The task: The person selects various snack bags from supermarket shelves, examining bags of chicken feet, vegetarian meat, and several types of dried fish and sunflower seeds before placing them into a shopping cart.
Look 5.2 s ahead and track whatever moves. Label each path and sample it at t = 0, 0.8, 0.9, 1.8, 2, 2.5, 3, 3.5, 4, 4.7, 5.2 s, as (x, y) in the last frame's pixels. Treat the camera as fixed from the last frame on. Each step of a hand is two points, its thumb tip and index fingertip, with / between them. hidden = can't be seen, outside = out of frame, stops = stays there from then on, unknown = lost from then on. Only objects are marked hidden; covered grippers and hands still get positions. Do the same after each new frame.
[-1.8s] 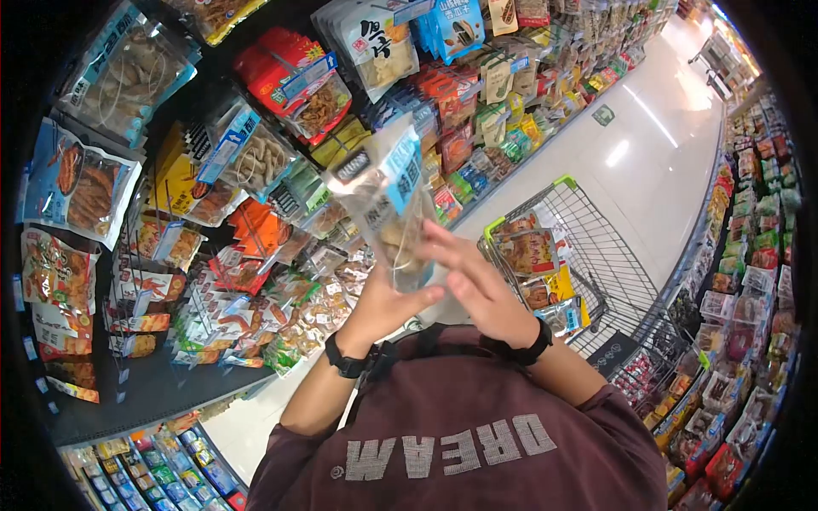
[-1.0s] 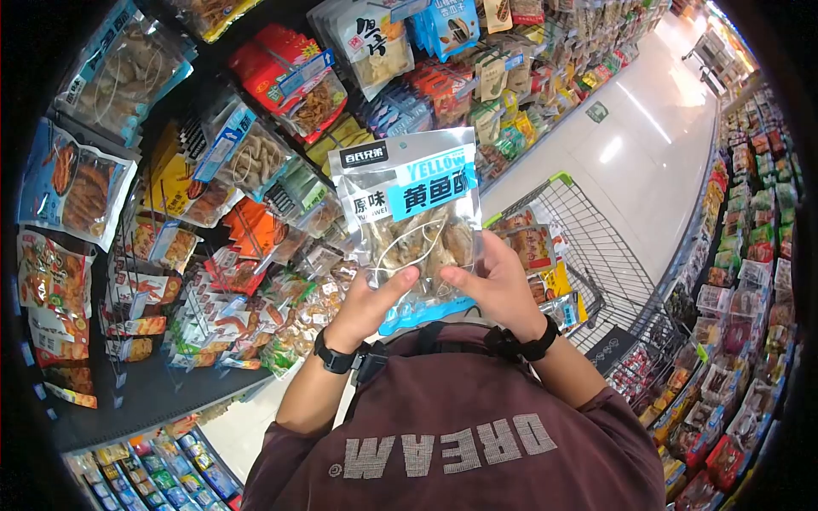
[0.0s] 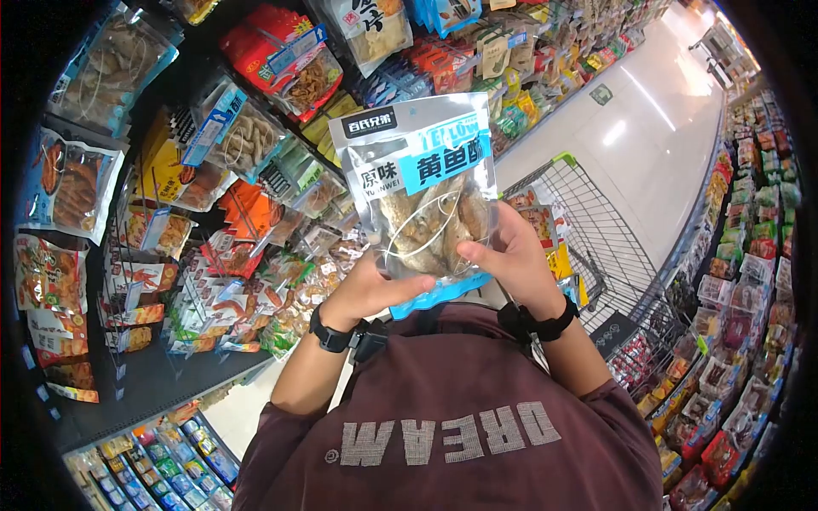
clear and blue dried fish bag: (422, 202) (483, 206) (499, 215) (546, 296) (558, 288) stops
clear and blue dried fish bag: (239, 132) (239, 132) (239, 132) (239, 132) (239, 132) (226, 140) (361, 211) (400, 209) (442, 171) (485, 163) (560, 199)
left hand: (431, 281)/(437, 233) (479, 274)/(488, 239) (489, 277)/(495, 230) (226, 184)/(202, 184) (235, 175)/(210, 177) (234, 182)/(231, 175) (317, 302)/(304, 244) (369, 257)/(378, 259) (426, 238)/(417, 187) (491, 200)/(473, 175) (535, 269)/(549, 211)
right hand: (462, 245)/(461, 206) (515, 263)/(524, 225) (535, 265)/(545, 233) (546, 332)/(548, 332) (547, 321)/(560, 322) (471, 265)/(482, 243) (330, 272)/(347, 233) (395, 248)/(419, 222) (443, 227)/(451, 186) (522, 202)/(519, 178) (544, 234)/(537, 202)

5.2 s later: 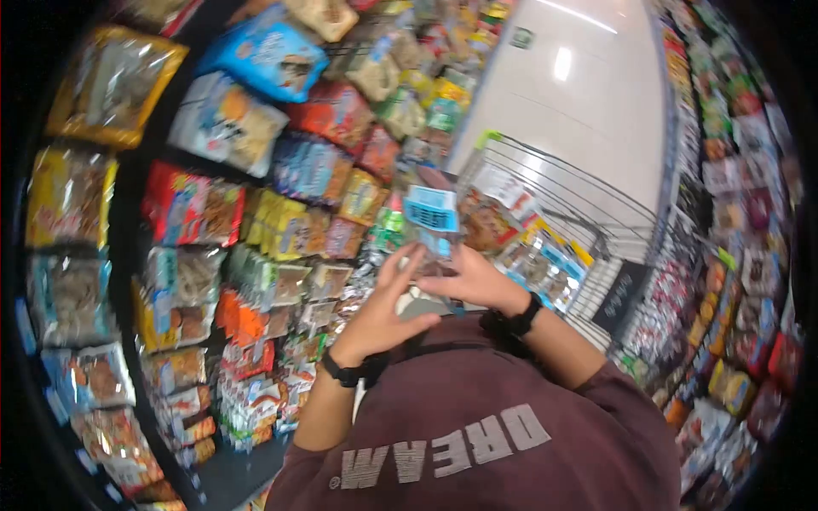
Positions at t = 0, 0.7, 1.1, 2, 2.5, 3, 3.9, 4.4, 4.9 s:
clear and blue dried fish bag: (432, 230) (542, 264) (530, 276) (530, 276) (530, 276) (530, 276) (530, 276) (530, 276) hidden
clear and teal dried fish bag: (183, 278) (183, 278) (181, 275) (308, 267) (381, 227) (349, 260) (334, 273) (527, 206) (542, 267)
left hand: (433, 317)/(424, 250) (260, 264)/(260, 260) (189, 286)/(182, 299) (303, 305)/(293, 280) (367, 309)/(319, 263) (349, 325)/(354, 296) (336, 344)/(343, 309) (316, 305)/(305, 284) (209, 284)/(207, 280)
right hand: (424, 280)/(416, 242) (550, 289)/(548, 285) (528, 265)/(529, 260) (401, 285)/(396, 255) (396, 283)/(391, 258) (386, 307)/(387, 270) (362, 331)/(367, 255) (540, 238)/(558, 214) (530, 292)/(537, 285)

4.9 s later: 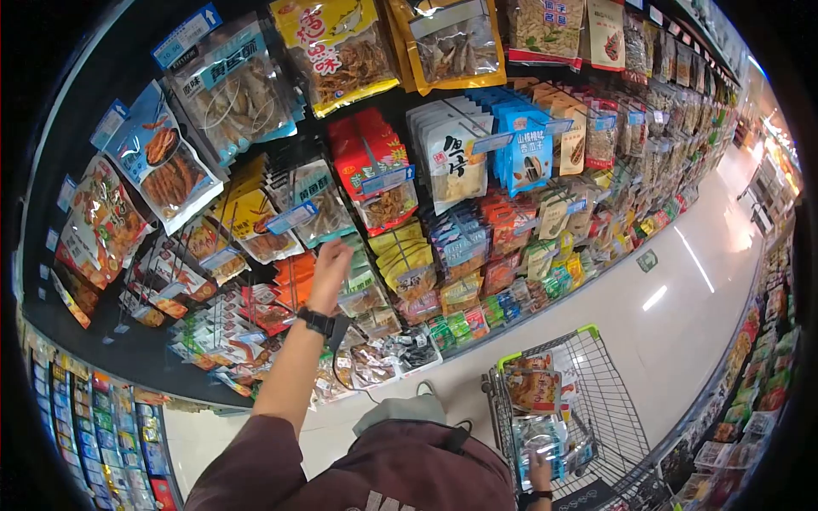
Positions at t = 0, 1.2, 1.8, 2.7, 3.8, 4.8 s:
red fish snack bag with yellow back: (381, 185) (408, 234) (454, 246) (437, 232) (557, 311) (553, 408)
left hand: (349, 248)/(341, 240) (400, 263)/(405, 250) (417, 287)/(410, 245) (421, 295)/(421, 247) (409, 277)/(414, 260) (384, 212)/(377, 203)
right hand: (528, 456)/(535, 455) (513, 367)/(523, 353) (442, 279)/(449, 270) (431, 297)/(443, 270) (547, 337)/(559, 334) (538, 423)/(549, 430)

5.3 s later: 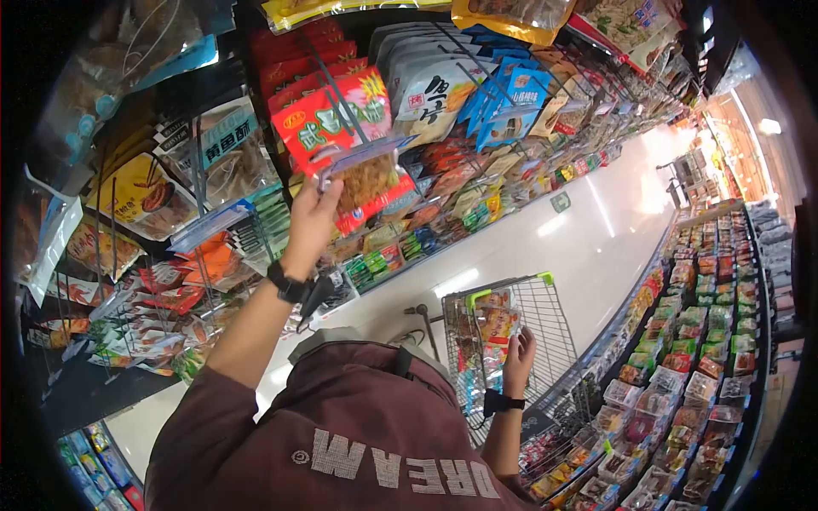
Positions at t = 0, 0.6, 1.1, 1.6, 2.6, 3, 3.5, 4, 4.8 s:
red fish snack bag with yellow back: (348, 151) (436, 283) (408, 245) (451, 272) (480, 265) (414, 281) (436, 274) (424, 270) (600, 362)
left hand: (339, 185)/(337, 171) (402, 316)/(411, 293) (420, 334)/(411, 283) (431, 350)/(442, 319) (442, 334)/(422, 277) (428, 330)/(430, 313) (439, 334)/(424, 280) (433, 312)/(438, 292) (368, 283)/(373, 274)
right hand: (514, 339)/(524, 329) (449, 337)/(455, 297) (441, 353)/(441, 314) (456, 348)/(460, 324) (469, 329)/(474, 311) (474, 337)/(493, 302) (474, 334)/(478, 320) (476, 333)/(484, 305) (597, 383)/(604, 380)

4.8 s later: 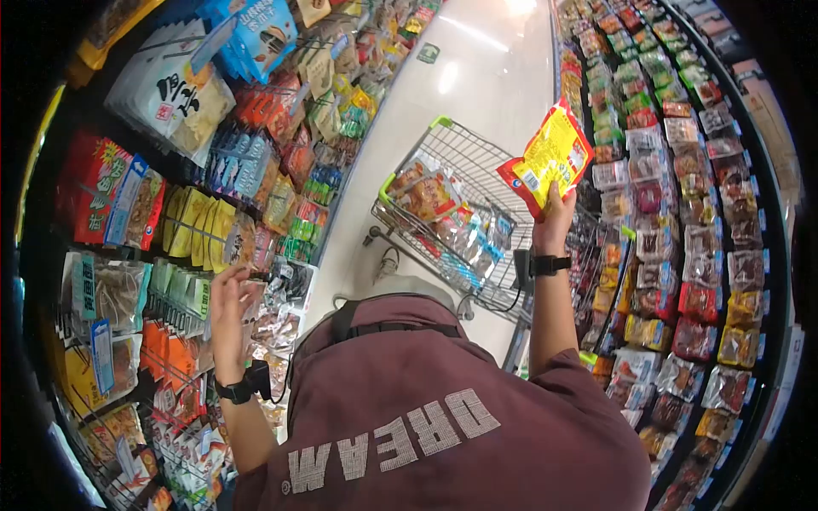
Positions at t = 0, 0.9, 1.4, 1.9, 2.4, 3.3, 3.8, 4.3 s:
red fish snack bag with yellow back: (550, 160) (471, 234) (496, 156) stops
white fish fillet bag: (183, 105) (183, 105) (183, 105) (192, 105) (266, 99) (434, 75) (455, 101) (552, 119)
left hand: (230, 279)/(238, 266) (146, 225)/(118, 246) (142, 207)/(135, 210) (196, 130)/(185, 145) (280, 117)/(257, 114) (464, 123)/(447, 101) (467, 124)/(450, 113) (358, 105)/(337, 109)
right hand: (552, 184)/(558, 175) (474, 257)/(481, 259) (485, 230)/(492, 231) (496, 206)/(503, 208) (501, 173)/(507, 165) (488, 116)/(478, 94) (496, 117)/(480, 105) (553, 125)/(564, 127)

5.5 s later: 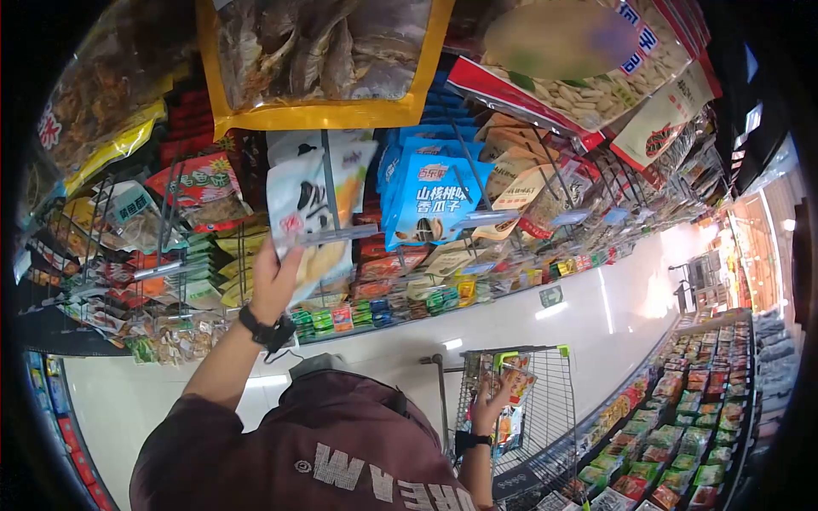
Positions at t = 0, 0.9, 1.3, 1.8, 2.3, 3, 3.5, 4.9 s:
white fish fillet bag: (317, 217) (495, 338) (579, 360) (602, 406) (512, 431) hidden hidden (565, 458)
white fish fillet bag: hidden (323, 171) (323, 171) (323, 171) (323, 171) (323, 171) (326, 164) (516, 369)
left hand: (301, 253)/(300, 232) (468, 367)/(467, 350) (556, 376)/(556, 344) (560, 355)/(551, 345) (532, 332)/(526, 323) (341, 215)/(305, 193) (319, 196)/(284, 185) (468, 396)/(475, 380)
right hand: (486, 386)/(500, 380) (507, 358)/(526, 337) (570, 378)/(567, 363) (608, 416)/(608, 409) (512, 452)/(510, 453) (536, 387)/(534, 383) (511, 396)/(512, 389) (545, 396)/(557, 384)

